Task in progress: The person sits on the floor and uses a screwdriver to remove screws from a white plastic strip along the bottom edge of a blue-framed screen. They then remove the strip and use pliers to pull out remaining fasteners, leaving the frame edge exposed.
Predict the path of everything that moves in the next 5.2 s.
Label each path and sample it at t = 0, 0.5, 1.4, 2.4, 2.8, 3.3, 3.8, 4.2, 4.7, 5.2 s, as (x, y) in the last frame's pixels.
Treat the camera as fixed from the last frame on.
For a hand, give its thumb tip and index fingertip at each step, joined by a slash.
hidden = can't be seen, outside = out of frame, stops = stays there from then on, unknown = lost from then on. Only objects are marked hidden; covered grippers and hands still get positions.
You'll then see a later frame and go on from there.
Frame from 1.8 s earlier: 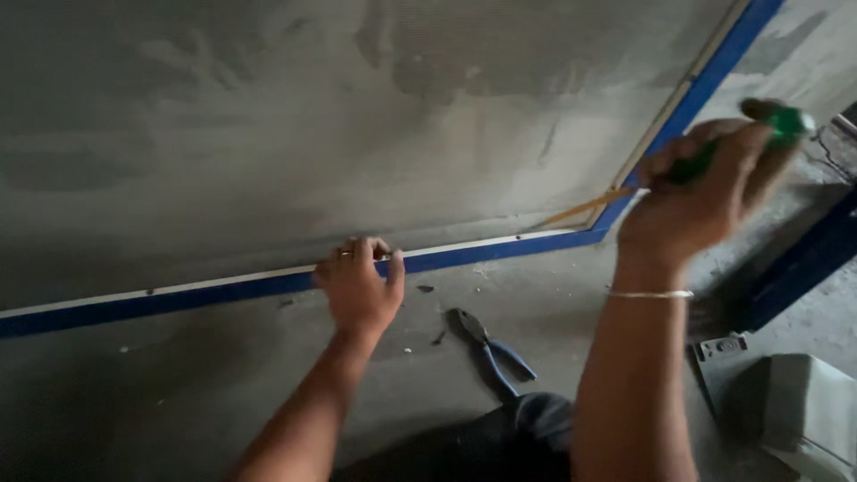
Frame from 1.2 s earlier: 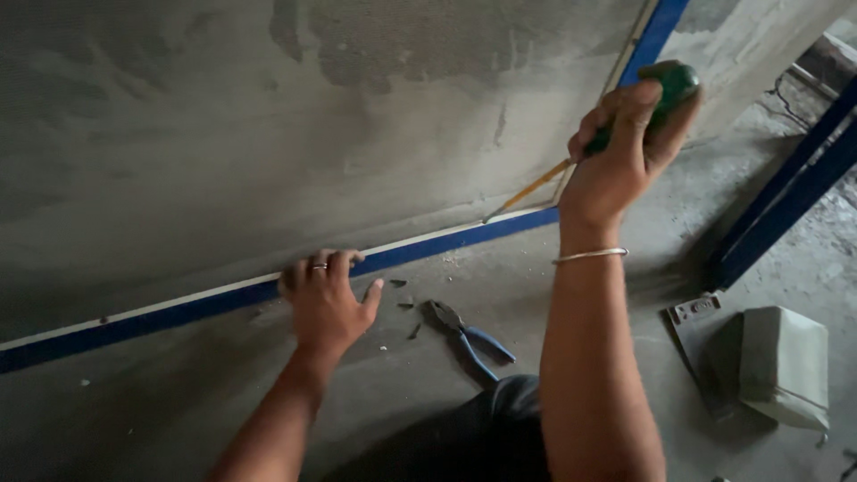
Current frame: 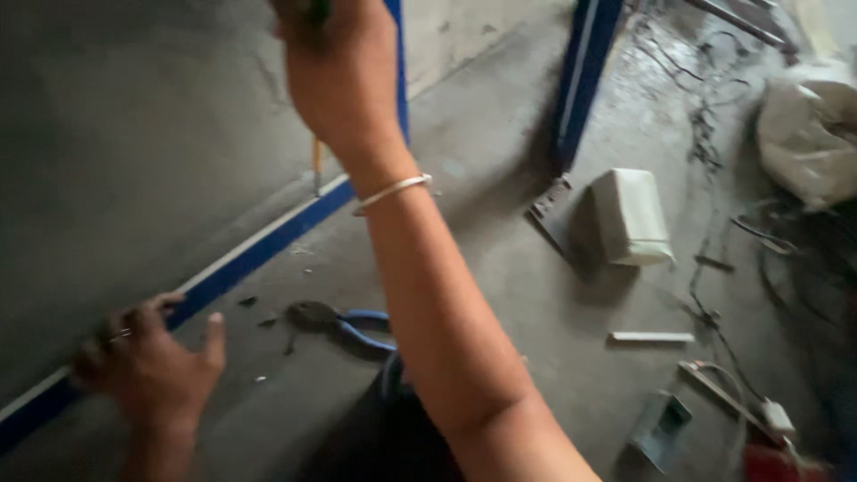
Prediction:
green-handled screwdriver: (317, 141) (286, 60) outside outside (286, 5) outside outside outside outside (333, 75)
left hand: (210, 329)/(162, 317) (195, 313)/(152, 295) unknown
right hand: outside/(291, 7) outside outside outside outside outside outside outside outside outside

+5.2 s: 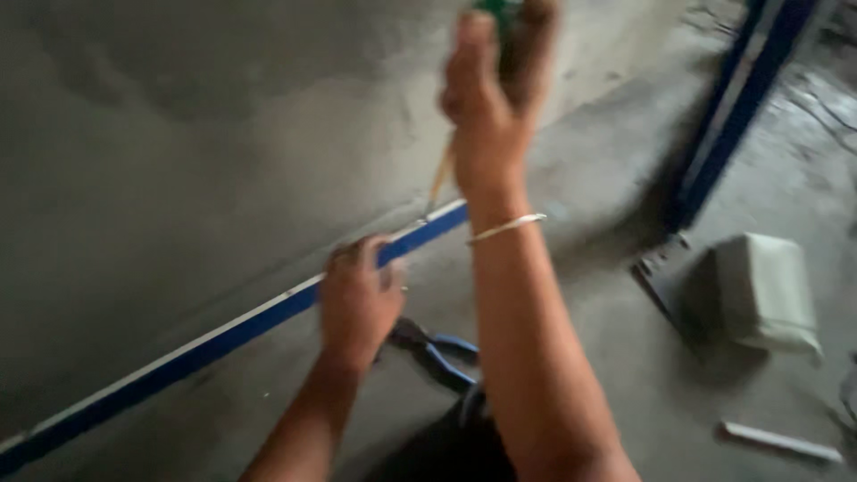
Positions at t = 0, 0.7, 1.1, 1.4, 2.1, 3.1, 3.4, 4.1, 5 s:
green-handled screwdriver: (453, 141) (432, 104) (415, 103) (402, 113) (417, 97) (626, 108) (619, 112) hidden (619, 130)
left hand: (395, 264)/(379, 240) (422, 235)/(406, 213) (418, 232)/(402, 211) (414, 231)/(398, 211) (415, 221)/(401, 209) (440, 200)/(425, 207) (435, 202)/(424, 211) (442, 219)/(428, 224) (443, 221)/(437, 220)
right hand: (483, 23)/outside (475, 6)/(442, 15) (469, 5)/(422, 11) (446, 10)/(431, 6) (477, 6)/(422, 15) (776, 57)/(683, 71) (791, 59)/(679, 56) unknown

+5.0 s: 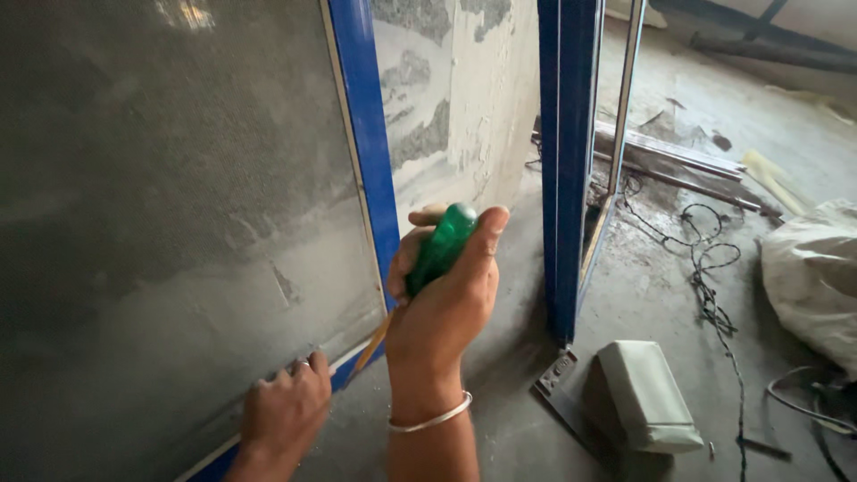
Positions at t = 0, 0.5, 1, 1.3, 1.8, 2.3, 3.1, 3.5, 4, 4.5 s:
green-handled screwdriver: (410, 293) (415, 291) outside hidden hidden hidden hidden hidden hidden hidden
left hand: (315, 373)/(309, 374) outside outside outside outside outside outside outside outside outside
right hand: (513, 217)/(419, 222) (394, 255)/(361, 292) outside unknown

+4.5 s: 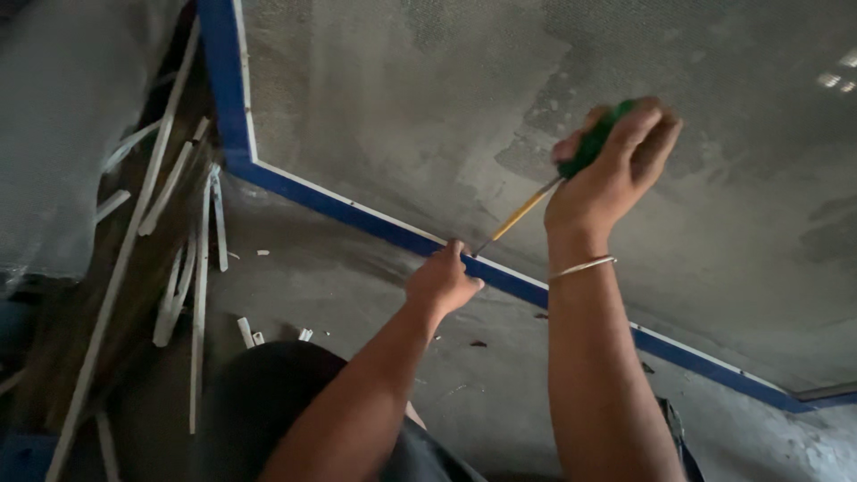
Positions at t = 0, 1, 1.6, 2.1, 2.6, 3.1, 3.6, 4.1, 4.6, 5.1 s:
green-handled screwdriver: (557, 179) (537, 171) (548, 169) (539, 170) (525, 179) (518, 187) (511, 183) (527, 202) (523, 181) (627, 276)
left hand: (480, 282)/(462, 252) (479, 279)/(462, 248) (479, 277)/(460, 249) (477, 273)/(457, 251) (469, 259)/(456, 257) (466, 258)/(451, 260) (462, 260)/(446, 259) (464, 260)/(446, 260) (461, 259)/(447, 259) (450, 260)/(434, 264)
right hand: (646, 112)/(620, 112) (613, 103)/(575, 101) (592, 116)/(604, 110) (598, 115)/(586, 108) (598, 128)/(560, 109) (565, 128)/(565, 127) (564, 137)/(550, 139) (566, 141)/(579, 142) (568, 140)/(556, 117) (717, 256)/(704, 235)

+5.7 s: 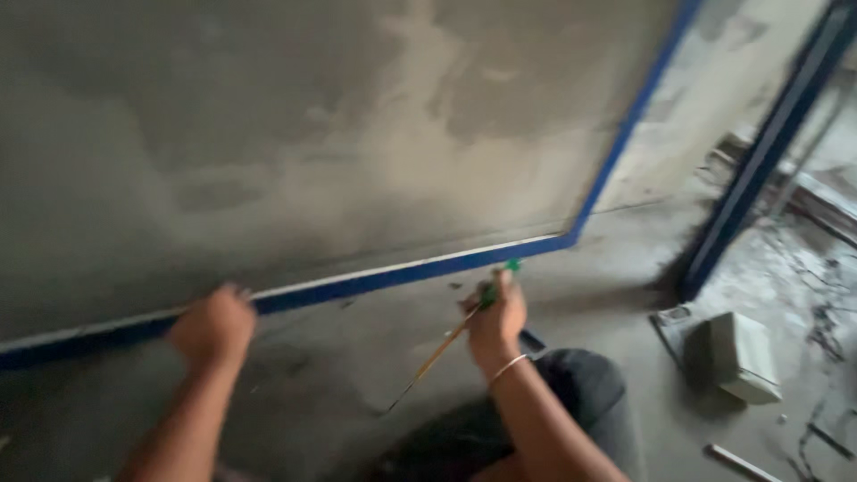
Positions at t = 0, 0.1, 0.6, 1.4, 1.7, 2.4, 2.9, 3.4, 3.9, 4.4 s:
green-handled screwdriver: (462, 325) (462, 325) (460, 311) (457, 319) (458, 320) (368, 324) (367, 329) (372, 339) (357, 328) (351, 324)
blue-handled pliers: (532, 343) (532, 343) (532, 343) (532, 343) (532, 343) (502, 316) (368, 360) (412, 323) (385, 341) (448, 332)
left hand: (241, 297)/(230, 308) (234, 300)/(223, 320) (257, 286)/(242, 293) (264, 291)/(248, 299) (260, 276)/(243, 290) (334, 352)/(324, 355) (333, 353)/(335, 347) (345, 348)/(340, 354) (325, 344)/(323, 347) (308, 341)/(311, 336)
right hand: (509, 271)/(496, 272) (498, 279)/(484, 278) (513, 260)/(497, 263) (503, 267)/(488, 269) (502, 269)/(487, 271) (472, 311)/(501, 303) (374, 373)/(367, 344) (409, 330)/(421, 310) (396, 346)/(400, 324) (433, 313)/(447, 290)

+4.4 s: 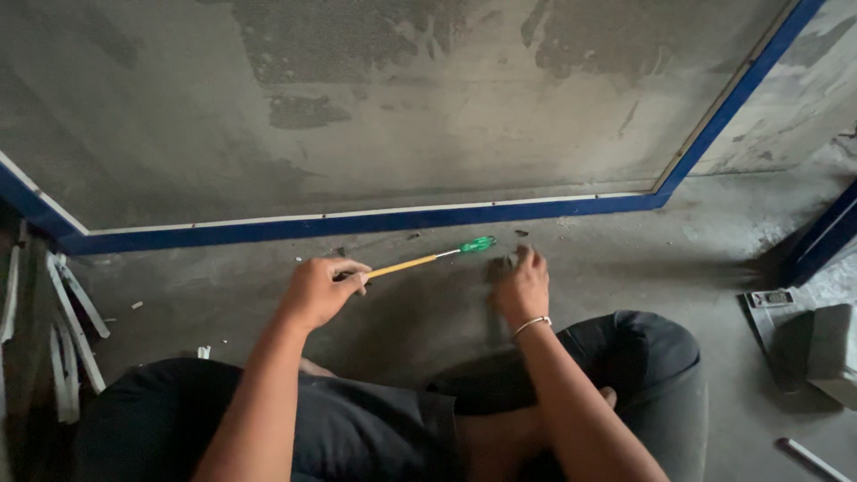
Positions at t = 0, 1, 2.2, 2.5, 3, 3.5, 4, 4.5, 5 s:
green-handled screwdriver: (408, 264) (399, 262) (415, 263) (372, 192) (410, 123) (419, 127) (439, 122) (442, 124) (435, 106)
blue-handled pliers: (510, 288) (504, 317) (504, 317) (518, 295) (519, 288) (519, 288) (518, 260) (512, 49) outside
left hand: (364, 275)/(367, 270) (389, 262)/(383, 261) (434, 281)/(421, 264) (397, 172)/(386, 192) (427, 75)/(415, 109) (448, 88)/(435, 111) (475, 108)/(452, 135) (470, 115)/(445, 143) (462, 104)/(442, 130)
right hand: (496, 265)/(514, 243) (465, 265)/(475, 247) (485, 237)/(471, 246) (504, 276)/(522, 258) (499, 280)/(522, 258) (497, 281)/(521, 255) (514, 261)/(512, 265) (548, 51)/(549, 30) (512, 38)/(510, 18)

